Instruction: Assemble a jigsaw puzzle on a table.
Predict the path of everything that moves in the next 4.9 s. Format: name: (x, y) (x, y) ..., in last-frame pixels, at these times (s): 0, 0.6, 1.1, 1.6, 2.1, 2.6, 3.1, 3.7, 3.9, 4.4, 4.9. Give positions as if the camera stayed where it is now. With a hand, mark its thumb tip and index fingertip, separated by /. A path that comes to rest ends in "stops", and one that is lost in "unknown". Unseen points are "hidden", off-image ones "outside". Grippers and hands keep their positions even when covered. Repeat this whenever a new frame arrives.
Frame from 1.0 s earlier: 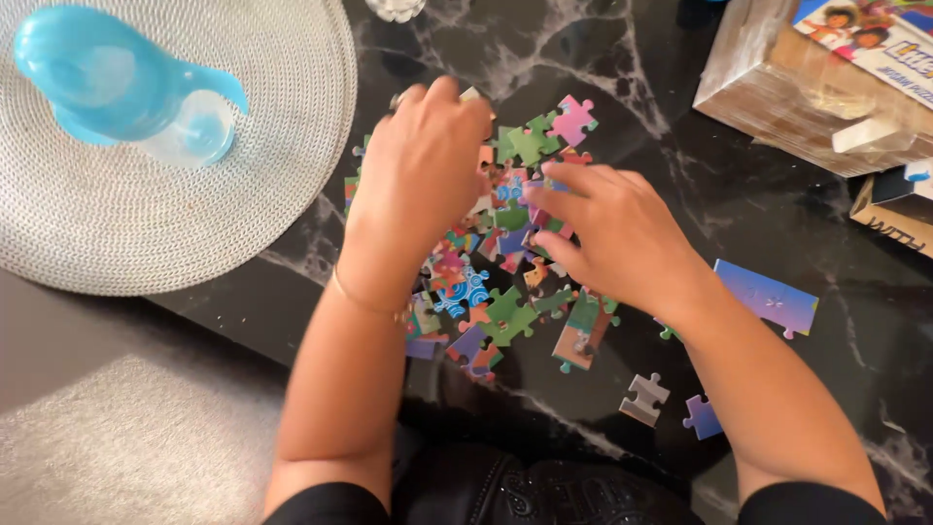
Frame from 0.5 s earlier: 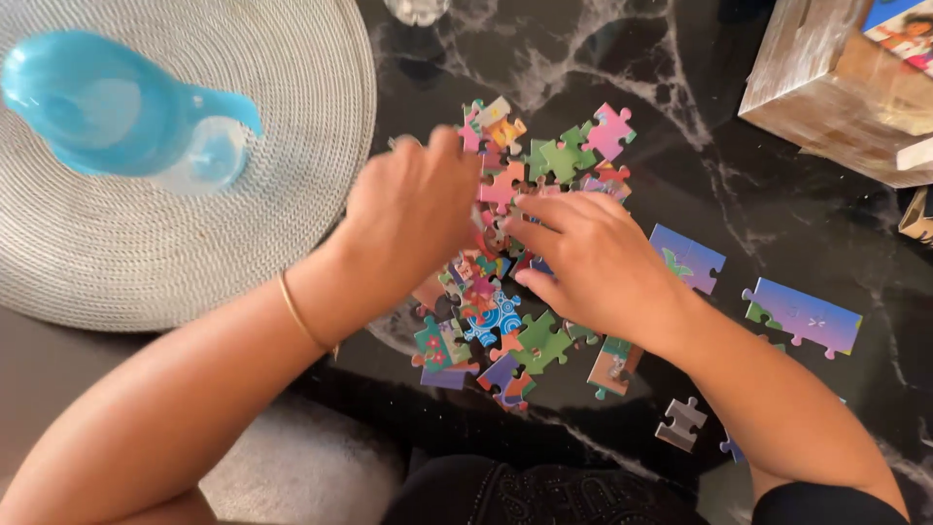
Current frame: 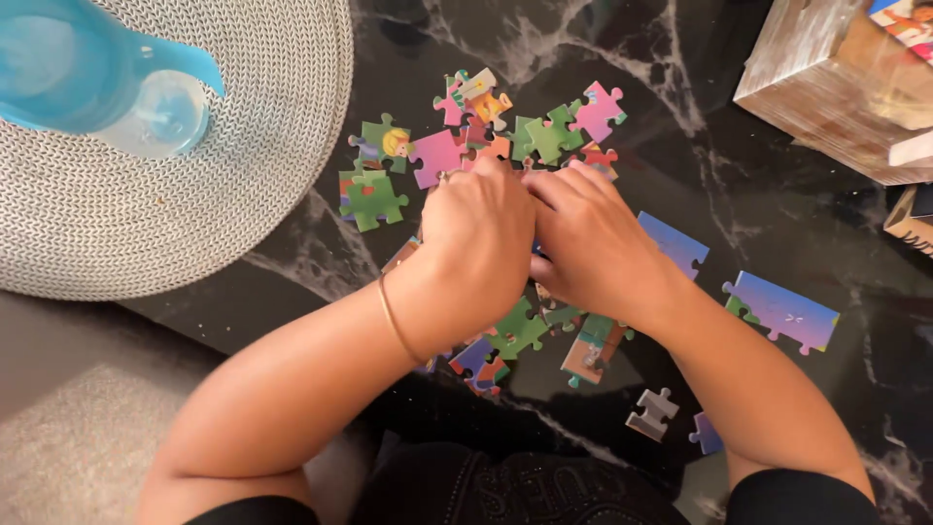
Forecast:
blue and green edge puzzle piece: hidden (539, 241) (713, 349) (788, 436) (750, 391) (742, 369) (742, 385) (730, 387) (714, 383) (690, 384) (690, 384)
purple-blue gradient puzzle piece: (707, 432) (707, 432) (707, 432) (707, 432) (707, 432) (707, 432) (707, 432) (707, 432) (707, 432) (724, 427) (744, 414)
blue sky puzzle piece with green corner: hidden hidden hidden (730, 323) (730, 323) (730, 323) (714, 319) (711, 317) (707, 315) (705, 316) (712, 309)
left hand: (494, 258)/(486, 208) (463, 265)/(445, 204) (584, 380)/(575, 330) (699, 430)/(733, 357) (690, 414)/(686, 356) (646, 343)/(695, 284) (697, 374)/(745, 320) (716, 410)/(755, 360) (716, 405)/(747, 365) (712, 412)/(729, 371) (723, 410)/(735, 372)
right hand: (520, 261)/(515, 210) (523, 262)/(512, 207) (692, 368)/(692, 337) (762, 450)/(768, 412) (722, 412)/(737, 370) (722, 385)/(743, 349) (805, 409)/(829, 363) (736, 416)/(752, 368) (742, 401)/(749, 392) (772, 453)/(778, 397) (766, 458)/(804, 423)

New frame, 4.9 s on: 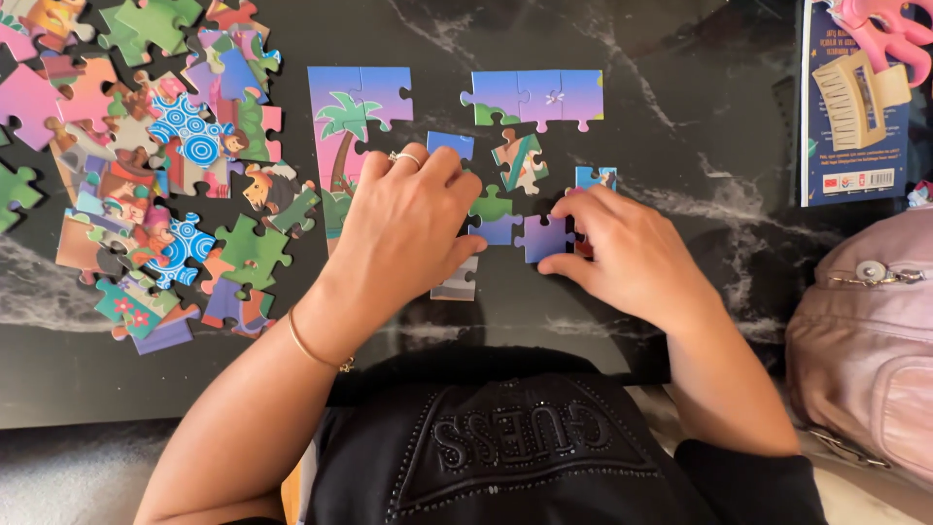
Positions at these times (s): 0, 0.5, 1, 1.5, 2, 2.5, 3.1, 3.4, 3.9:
purple-blue gradient puzzle piece: (545, 238) (532, 259) stops
puzzle piece with cartoon face and pink shirt: hidden hidden hidden hidden hidden hidden (83, 118) (56, 100) (249, 133)
blue sky puzzle piece with green corner: (449, 152) (440, 168) (449, 170) (446, 173) hidden hidden hidden (442, 179) (442, 179)
yellow and red puzzle piece: hidden (584, 233) (579, 241) (575, 249) stops
left hand: (476, 246)/(457, 205) (472, 264)/(469, 221) (482, 254)/(476, 180) (470, 245)/(456, 166) (235, 261)/(153, 185) (167, 222)/(50, 146) (126, 181)/(3, 91) (52, 140)/outside (232, 191)/(209, 189)
right hand: (544, 271)/(565, 221) (577, 265)/(575, 208) (543, 253)/(535, 186) (525, 175)/(535, 117) (332, 238)/(306, 165) (199, 209)/(129, 155) (107, 88)/(46, 71) (95, 61)/(27, 31) (250, 119)/(201, 79)

